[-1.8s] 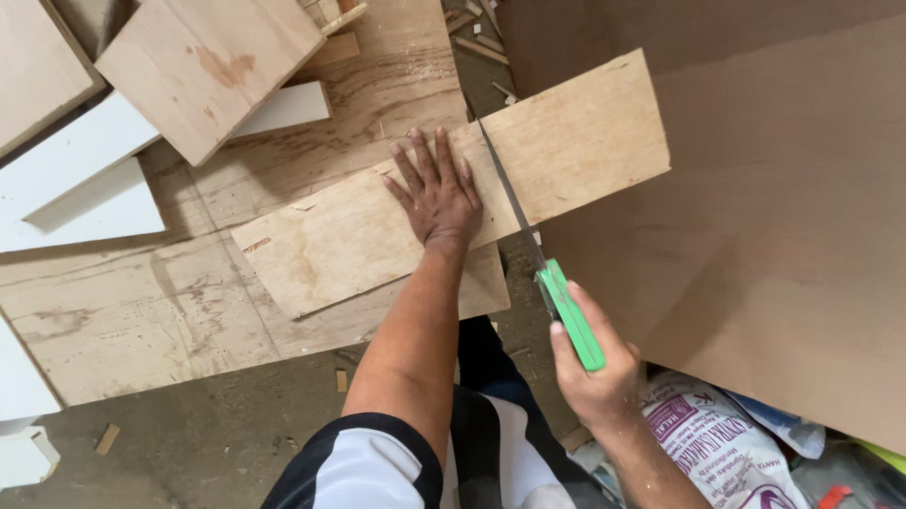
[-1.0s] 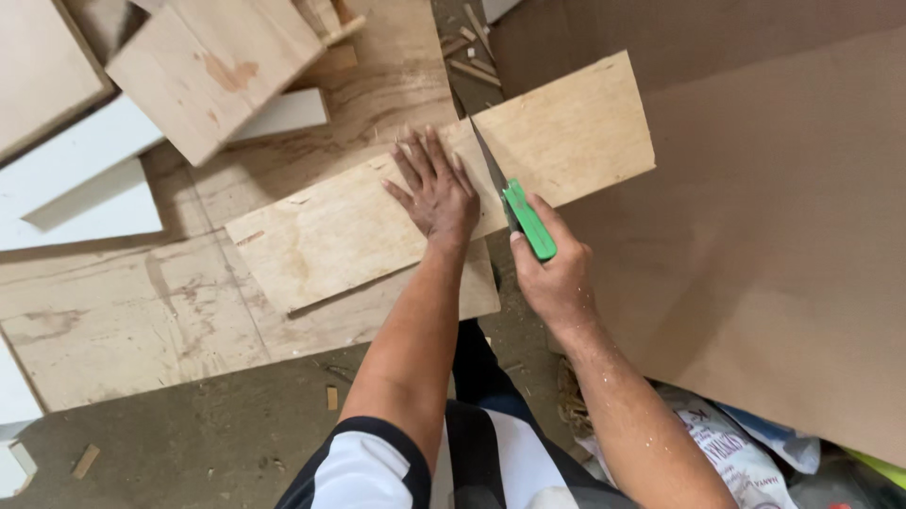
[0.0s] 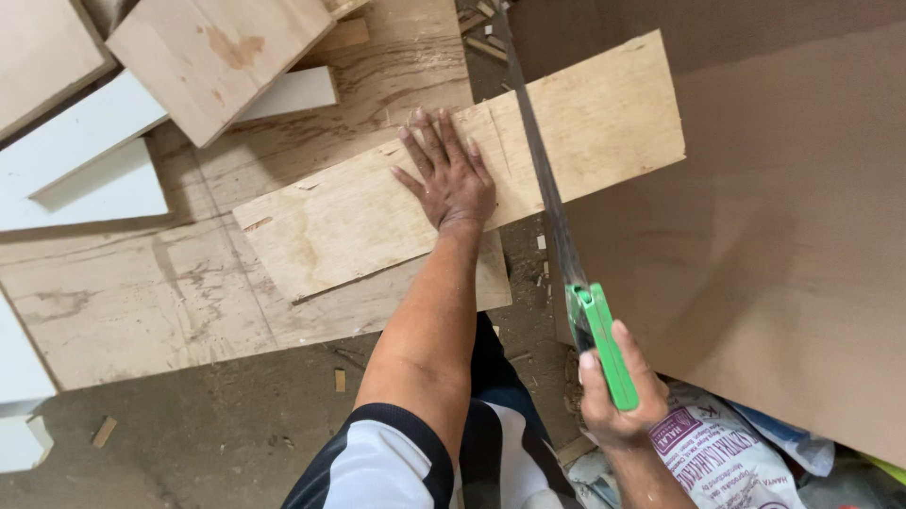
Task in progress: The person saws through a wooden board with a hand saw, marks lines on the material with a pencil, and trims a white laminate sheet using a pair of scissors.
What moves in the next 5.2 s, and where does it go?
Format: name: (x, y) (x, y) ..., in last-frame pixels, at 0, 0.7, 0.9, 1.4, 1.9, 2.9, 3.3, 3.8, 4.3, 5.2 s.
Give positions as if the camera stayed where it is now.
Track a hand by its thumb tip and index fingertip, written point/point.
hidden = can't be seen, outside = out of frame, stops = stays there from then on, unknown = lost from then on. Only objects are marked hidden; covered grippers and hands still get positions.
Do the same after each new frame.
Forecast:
hand saw with green handle: (563, 247) (577, 315) (571, 308) (570, 308) (545, 222) (567, 182) (549, 184) (521, 147) (417, 115) (316, 219)
long pale plywood board: (399, 195) (397, 203) (396, 204) (396, 210) (386, 231) (372, 192) (380, 205) (273, 226) outside outside
left hand: (469, 148)/(438, 114) (469, 148)/(439, 114) (470, 152)/(438, 117) (473, 159)/(440, 124) (468, 162)/(430, 131) (474, 126)/(411, 92) (430, 219)/(357, 161) (269, 221)/(276, 220) outside/(12, 313) (325, 301)/(331, 286)
right hand: (592, 360)/(617, 326) (610, 415)/(633, 380) (606, 404)/(628, 368) (602, 393)/(623, 355) (558, 256)/(566, 213) (563, 239)/(579, 209) (528, 237)/(551, 205) (492, 223)/(510, 192) (402, 217)/(405, 188) (401, 287)/(368, 264)

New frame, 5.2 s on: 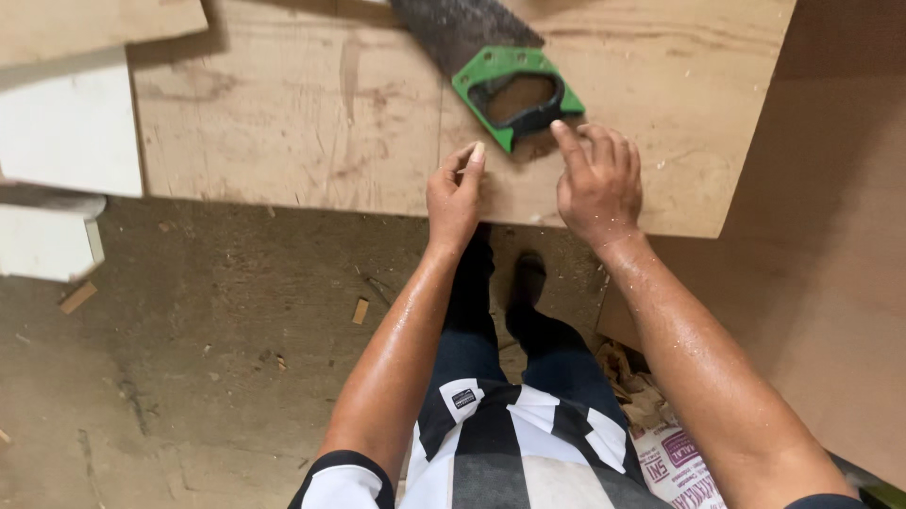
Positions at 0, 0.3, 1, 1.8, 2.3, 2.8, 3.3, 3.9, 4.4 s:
small plywood piece with white laminate face: outside outside (551, 195) (558, 174) (495, 231) (422, 299) (580, 293) (778, 207) outside
left hand: (481, 153)/(477, 143) (497, 222)/(500, 221) (509, 188)/(510, 197) (509, 177)/(506, 179) (478, 222)/(467, 233) (415, 325)/(424, 307) (592, 359)/(584, 336) (843, 137)/(776, 74) outside
right hand: (574, 169)/(561, 124) (559, 227)/(562, 213) (541, 213)/(554, 211) (544, 199)/(541, 208) (523, 240)/(523, 249) (534, 282)/(530, 277) (633, 242)/(606, 224) (838, 97)/(784, 76) outside

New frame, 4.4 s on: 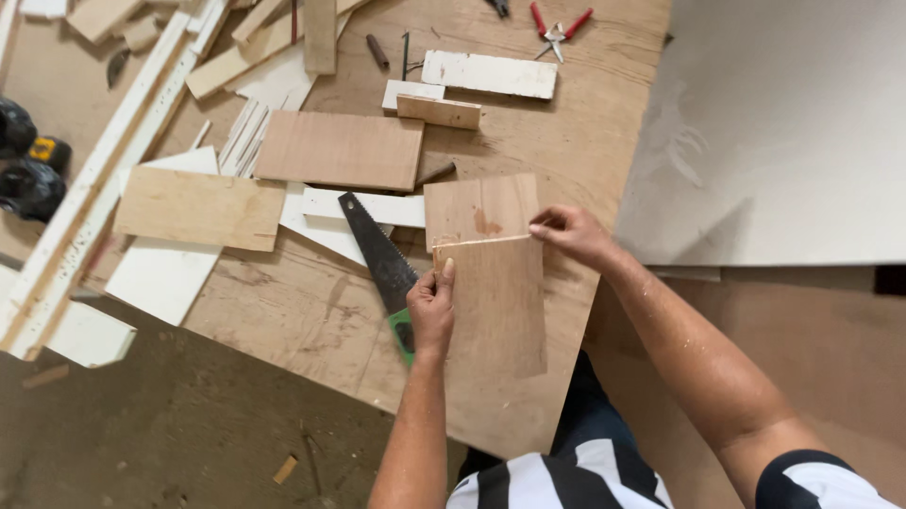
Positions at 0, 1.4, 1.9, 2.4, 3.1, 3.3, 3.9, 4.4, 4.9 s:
small plywood piece with white laminate face: (491, 308) (504, 202) (495, 263) (424, 417) (415, 448) (413, 456) (420, 464) (426, 466) (425, 472)
red-handled scissors: (555, 34) (534, 75) (578, 127) (431, 331) (387, 428) (386, 434) (386, 439) (380, 452) (369, 459)
left hand: (449, 263)/(448, 293) (457, 183)/(466, 189) (436, 241)/(446, 246) (355, 404)/(375, 403) (354, 445)/(364, 440) (353, 450)/(364, 444) (357, 454)/(369, 467) (366, 453)/(379, 464) (369, 458)/(377, 472)
right hand: (532, 230)/(535, 224) (534, 102)/(551, 83) (587, 139)/(556, 143) (475, 349)/(448, 286) (448, 432)/(404, 344) (447, 436)/(404, 351) (450, 438)/(417, 365) (440, 446)/(412, 371) (428, 444)/(412, 379)

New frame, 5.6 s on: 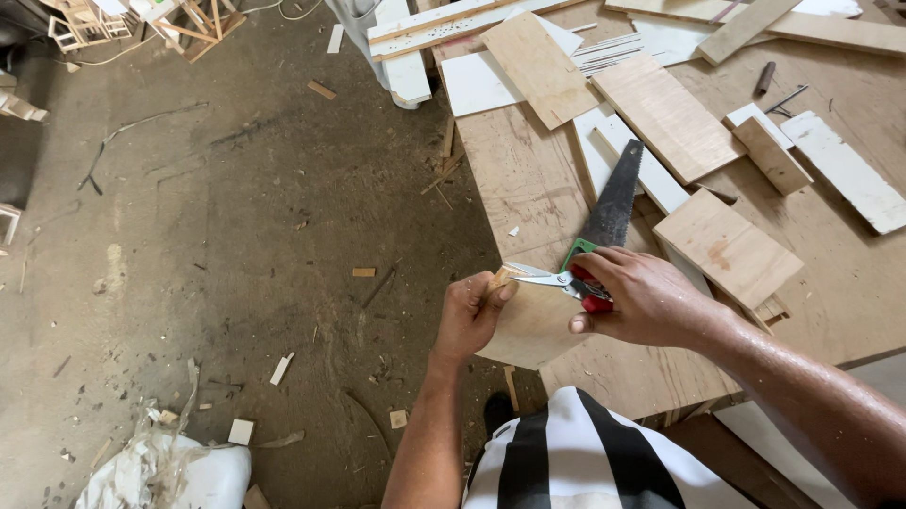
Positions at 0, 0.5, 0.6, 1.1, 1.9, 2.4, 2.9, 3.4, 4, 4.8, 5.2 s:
small plywood piece with white laminate face: (538, 322) (534, 316) (534, 317) (536, 326) (535, 329) (536, 332) (531, 323) (477, 254) (481, 231) (508, 305) (503, 309)
red-handled scissors: (569, 281) (580, 271) (578, 272) (568, 280) (560, 283) (555, 281) (562, 251) (584, 237) (581, 238) (593, 237) (564, 247)
left hand: (513, 283)/(496, 297) (507, 274)/(495, 290) (506, 273)/(495, 288) (515, 282)/(499, 300) (513, 287)/(505, 297) (511, 289)/(498, 307) (497, 281)/(491, 298) (392, 260)/(406, 253) (436, 312)/(370, 286) (462, 256)/(474, 265) (470, 257)/(476, 263)
right hand: (567, 336)/(577, 264) (579, 328)/(589, 248) (582, 331)/(591, 250) (569, 333)/(579, 264) (560, 335)/(568, 264) (559, 332)/(573, 280) (555, 282)/(574, 254) (570, 245)/(562, 245) (564, 222)/(567, 219) (569, 271)/(585, 224) (557, 296)/(577, 223)

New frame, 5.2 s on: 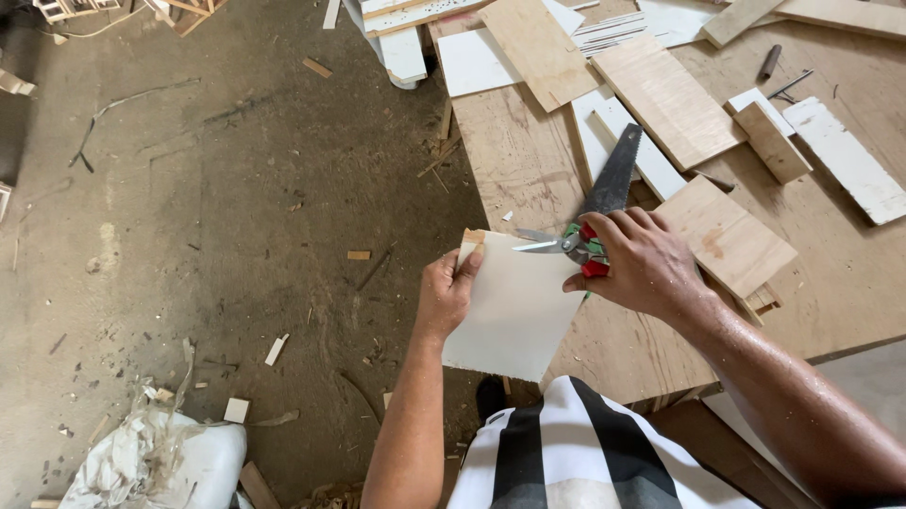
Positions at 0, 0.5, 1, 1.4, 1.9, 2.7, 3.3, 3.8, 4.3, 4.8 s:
small plywood piece with white laminate face: (512, 305) (514, 312) (516, 312) (513, 314) (515, 313) (525, 328) (536, 350) (528, 296) (523, 276) (548, 276)
plywood panel with brown stain: (723, 236) (723, 236) (723, 236) (723, 236) (723, 236) (723, 236) (723, 236) (723, 236) (683, 207) (627, 222)
red-handled scissors: (573, 245) (566, 253) (557, 252) (550, 251) (530, 252) (648, 227) (685, 252) (686, 230) stops
left hand: (480, 253)/(486, 259) (490, 260)/(492, 266) (493, 261)/(492, 269) (493, 264)/(491, 272) (492, 265)/(491, 274) (474, 257)/(486, 282) (526, 296)/(513, 311) (463, 271)/(465, 285) (455, 257)/(469, 262) (490, 244)/(503, 250)
right hand: (566, 293)/(587, 220) (561, 300)/(578, 234) (555, 303)/(572, 231) (548, 301)/(565, 237) (546, 300)/(560, 232) (598, 255)/(619, 263) (611, 297)/(648, 289) (620, 289)/(646, 276) (665, 242)/(705, 228) (651, 258)/(644, 263)

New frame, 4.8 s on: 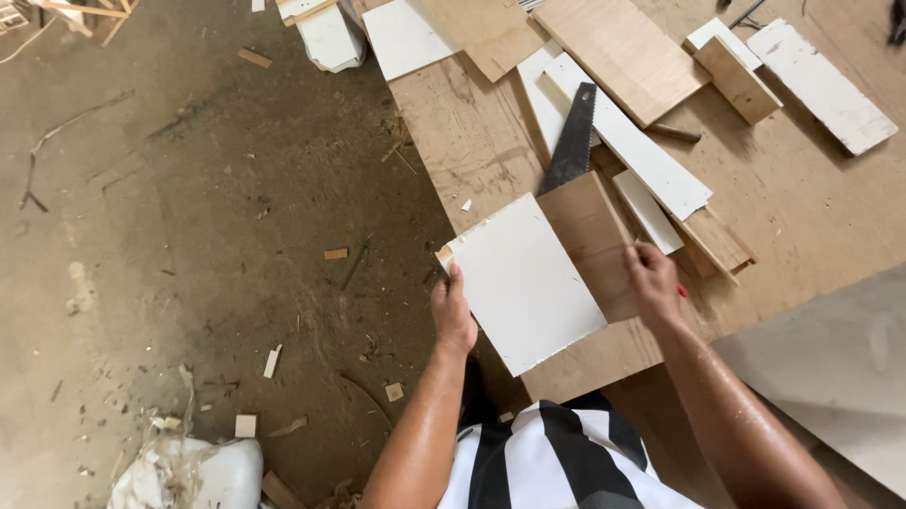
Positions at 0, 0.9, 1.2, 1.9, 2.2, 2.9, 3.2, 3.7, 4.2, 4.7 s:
small plywood piece with white laminate face: (521, 290) (520, 305) (516, 312) (528, 333) (530, 340) (522, 344) (517, 347) (533, 350) (534, 344) (541, 332)
plywood panel with brown stain: (592, 243) (498, 296) (497, 304) (489, 347) (487, 353) (504, 345) (497, 345) (501, 348) (490, 345) (457, 331)
left hand: (453, 265)/(470, 265) (461, 284)/(478, 291) (452, 304)/(468, 288) (491, 295)/(507, 281) (492, 307)/(508, 287) (443, 326)/(459, 296) (430, 339)/(446, 305) (457, 341)/(457, 315) (453, 347)/(453, 320) (463, 338)/(457, 302)
right hand: (630, 250)/(625, 254) (573, 307)/(574, 296) (577, 306)/(582, 289) (579, 304)/(569, 275) (577, 306)/(564, 276) (642, 302)/(631, 274) (662, 308)/(635, 291) (671, 332)/(654, 308) (668, 336)/(654, 304) (683, 314)/(662, 282)

